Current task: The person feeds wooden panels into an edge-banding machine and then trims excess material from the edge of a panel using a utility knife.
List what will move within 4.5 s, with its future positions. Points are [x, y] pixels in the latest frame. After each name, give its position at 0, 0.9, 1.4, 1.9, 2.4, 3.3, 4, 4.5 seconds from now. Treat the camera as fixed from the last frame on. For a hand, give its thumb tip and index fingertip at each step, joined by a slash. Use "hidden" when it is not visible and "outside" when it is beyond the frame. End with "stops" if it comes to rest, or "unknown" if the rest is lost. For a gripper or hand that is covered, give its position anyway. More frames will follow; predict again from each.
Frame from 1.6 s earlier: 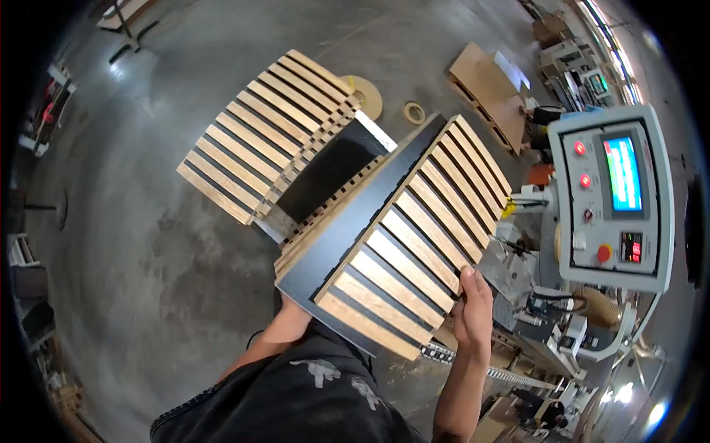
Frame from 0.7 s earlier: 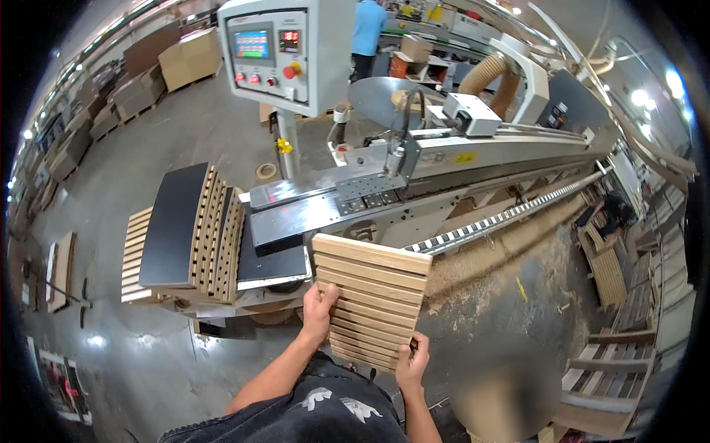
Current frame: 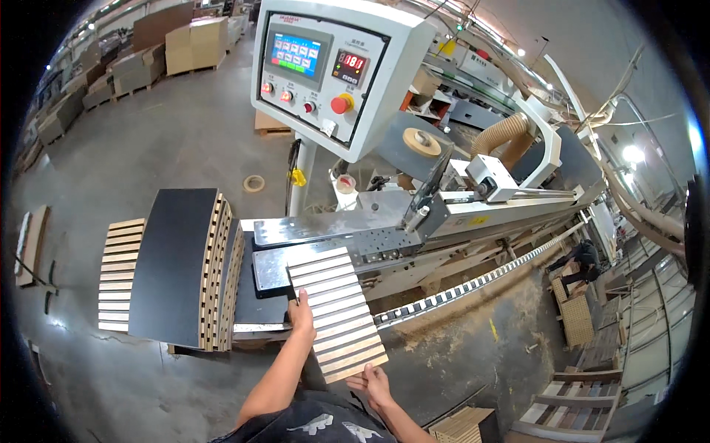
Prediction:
slatted wooden panel with black back: [336, 312] [424, 265] [467, 275] [508, 272] [491, 285] stops
slatted wooden panel with black back: [174, 264] [174, 264] [174, 264] [174, 264] [174, 264] [187, 288] [326, 360] [344, 372]
left hand: [302, 289]/[305, 297] [346, 283]/[327, 280] [371, 270]/[357, 268] [402, 284]/[392, 274] [189, 361]/[170, 363] [205, 362]/[191, 357] [247, 347]/[276, 327] [321, 351]/[345, 351]
right hand: [366, 364]/[362, 369] [369, 342]/[369, 338] [399, 324]/[397, 325] [434, 309]/[432, 311] [464, 299]/[458, 307] [238, 325]/[246, 312] [384, 404]/[390, 393] [382, 402]/[364, 401]

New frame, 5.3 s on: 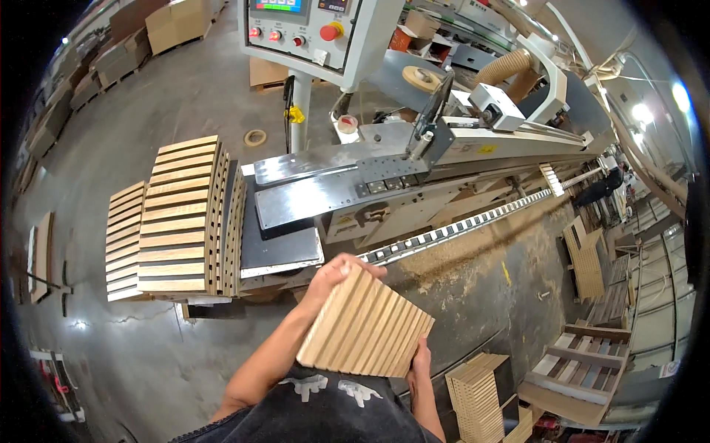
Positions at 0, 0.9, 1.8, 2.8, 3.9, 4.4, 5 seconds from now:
slatted wooden panel with black back: [366, 323] [353, 220] [445, 206] [504, 204] stops
slatted wooden panel with black back: [180, 216] [180, 216] [180, 216] [180, 216] [205, 248] [300, 299] [349, 285]
left hand: [349, 267]/[366, 266] [329, 238]/[316, 232] [386, 220]/[365, 219] [328, 235]/[323, 224] [236, 323]/[214, 310] [250, 299]/[262, 287] [303, 264]/[309, 258]
right hand: [425, 333]/[410, 335] [347, 280]/[360, 281] [405, 257]/[413, 266] [470, 243]/[459, 247] [264, 290]/[268, 275] [376, 335]/[379, 323] [394, 340]/[394, 334]

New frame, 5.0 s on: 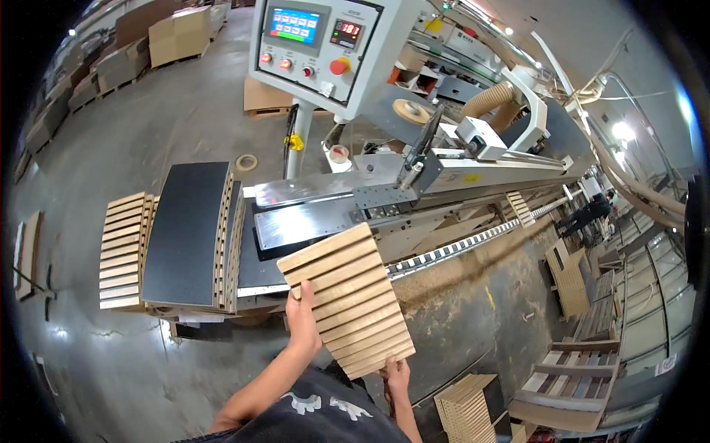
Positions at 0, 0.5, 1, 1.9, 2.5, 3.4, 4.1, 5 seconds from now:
slatted wooden panel with black back: [349, 301] [340, 270] [341, 246] [418, 239] [446, 239] [538, 194] stops
slatted wooden panel with black back: [186, 233] [186, 233] [186, 233] [186, 233] [186, 233] [186, 233] [175, 247] [211, 242]
left hand: [306, 282]/[309, 277] [311, 251]/[310, 253] [321, 262]/[310, 259] [372, 246]/[363, 244] [404, 231]/[391, 231] [218, 275]/[203, 270] [158, 298]/[149, 291] [180, 304]/[182, 286]
right hand: [387, 357]/[386, 352] [341, 333]/[340, 334] [329, 306]/[328, 311] [380, 285]/[376, 300] [427, 266]/[420, 274] [364, 318]/[361, 318] [218, 335]/[218, 298] [224, 309]/[233, 286]

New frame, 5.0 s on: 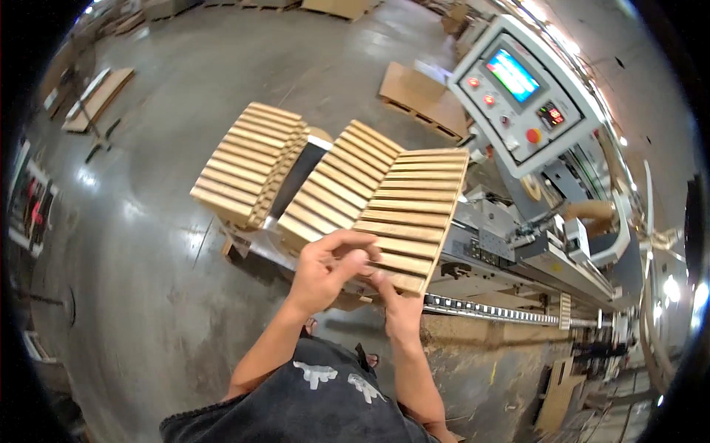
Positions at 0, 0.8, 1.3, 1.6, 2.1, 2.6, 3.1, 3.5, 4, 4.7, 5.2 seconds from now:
slatted wooden panel with black back: [413, 216] [447, 290] [452, 281] [463, 269] [479, 276] [514, 297] [518, 304] [563, 312] stops
slatted wooden panel with black back: [338, 183] [338, 183] [338, 183] [338, 183] [338, 183] [338, 183] [338, 183] [338, 183] [338, 183] [338, 183] [373, 215]
left hand: [360, 253]/[369, 238] [427, 284]/[417, 271] [414, 258]/[402, 257] [423, 256]/[410, 251] [439, 262]/[422, 255] [470, 266]/[450, 259] [482, 271]/[471, 267] [480, 274]/[478, 267] [426, 232]/[420, 220] [303, 235]/[283, 225] [352, 288]/[335, 280]
right hand: [376, 274]/[388, 257] [416, 352]/[411, 337] [411, 333]/[396, 329] [426, 315]/[417, 320] [433, 319]/[429, 316] [465, 316]/[462, 315] [493, 323]/[480, 324] [473, 332]/[466, 331] [460, 338]/[454, 337] [380, 292]/[371, 290] [383, 285]/[376, 277]

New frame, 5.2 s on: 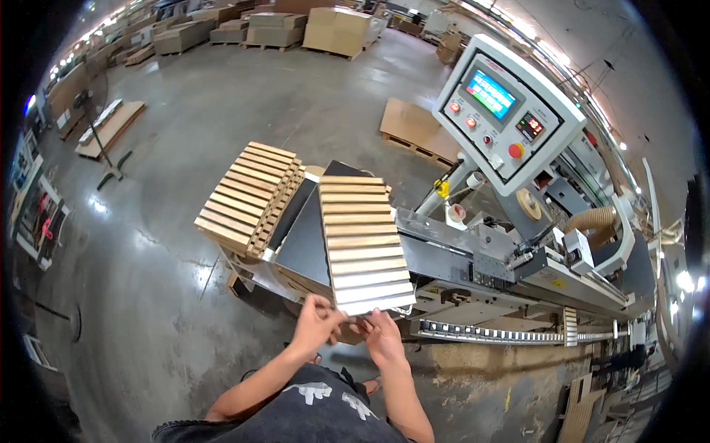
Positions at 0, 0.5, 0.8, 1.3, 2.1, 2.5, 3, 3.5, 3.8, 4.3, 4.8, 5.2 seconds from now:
slatted wooden panel with black back: [364, 244] [412, 309] [448, 331] [463, 308] [463, 295] [480, 300] [502, 313] [527, 320] [531, 323] [573, 325] stops
slatted wooden panel with black back: [308, 233] [308, 233] [308, 233] [308, 233] [308, 233] [308, 233] [308, 233] [308, 233] [308, 233] [308, 233] [308, 233] [333, 226]
left hand: [343, 313]/[328, 305] [397, 295]/[413, 302] [441, 298]/[456, 300] [413, 289]/[423, 298] [422, 287]/[406, 286] [436, 294]/[423, 292] [455, 295]/[443, 292] [482, 298]/[465, 291] [499, 297]/[484, 292] [483, 291]/[482, 278] [281, 267]/[258, 257] [294, 263]/[276, 255]
right hand: [374, 310]/[369, 303] [424, 373]/[434, 360] [452, 377]/[473, 372] [431, 370]/[447, 355] [425, 341]/[407, 344] [441, 346]/[425, 347] [462, 344]/[446, 348] [487, 346]/[479, 346] [485, 364]/[477, 360] [462, 374]/[454, 370] [401, 357]/[397, 347] [341, 317]/[358, 291]

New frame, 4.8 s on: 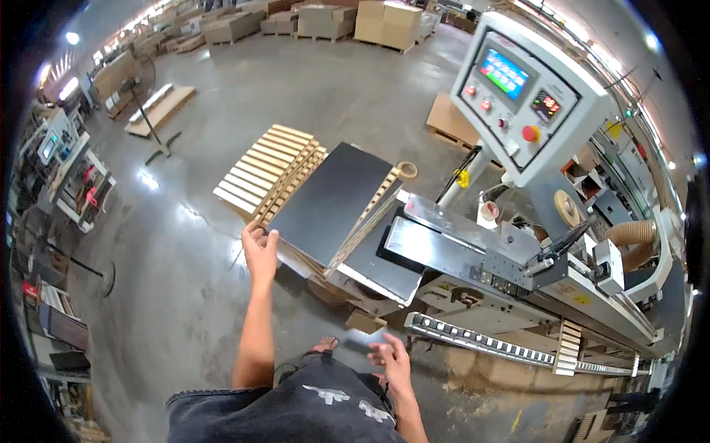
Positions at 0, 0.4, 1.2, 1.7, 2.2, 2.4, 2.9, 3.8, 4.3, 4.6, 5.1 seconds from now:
slatted wooden panel with black back: [330, 202] [332, 201] [327, 195] [372, 211] [397, 306] [402, 314] [416, 308] [441, 298] [466, 318] [479, 323] [498, 312]
left hand: [276, 232]/[258, 222] [290, 231]/[278, 223] [291, 238]/[283, 221] [338, 270]/[337, 250] [382, 298]/[380, 283] [392, 306]/[389, 294] [408, 297]/[402, 288] [432, 280]/[413, 270] [458, 290]/[445, 280] [482, 295]/[470, 286] [493, 300]/[488, 298]
right hand: [383, 345]/[383, 335] [324, 289]/[348, 267] [325, 282]/[322, 282] [343, 278]/[363, 270] [374, 376]/[386, 361] [373, 381]/[383, 369] [371, 363]/[362, 360] [408, 339]/[396, 345] [446, 343]/[440, 342] [458, 343]/[451, 345] [482, 341]/[481, 346]

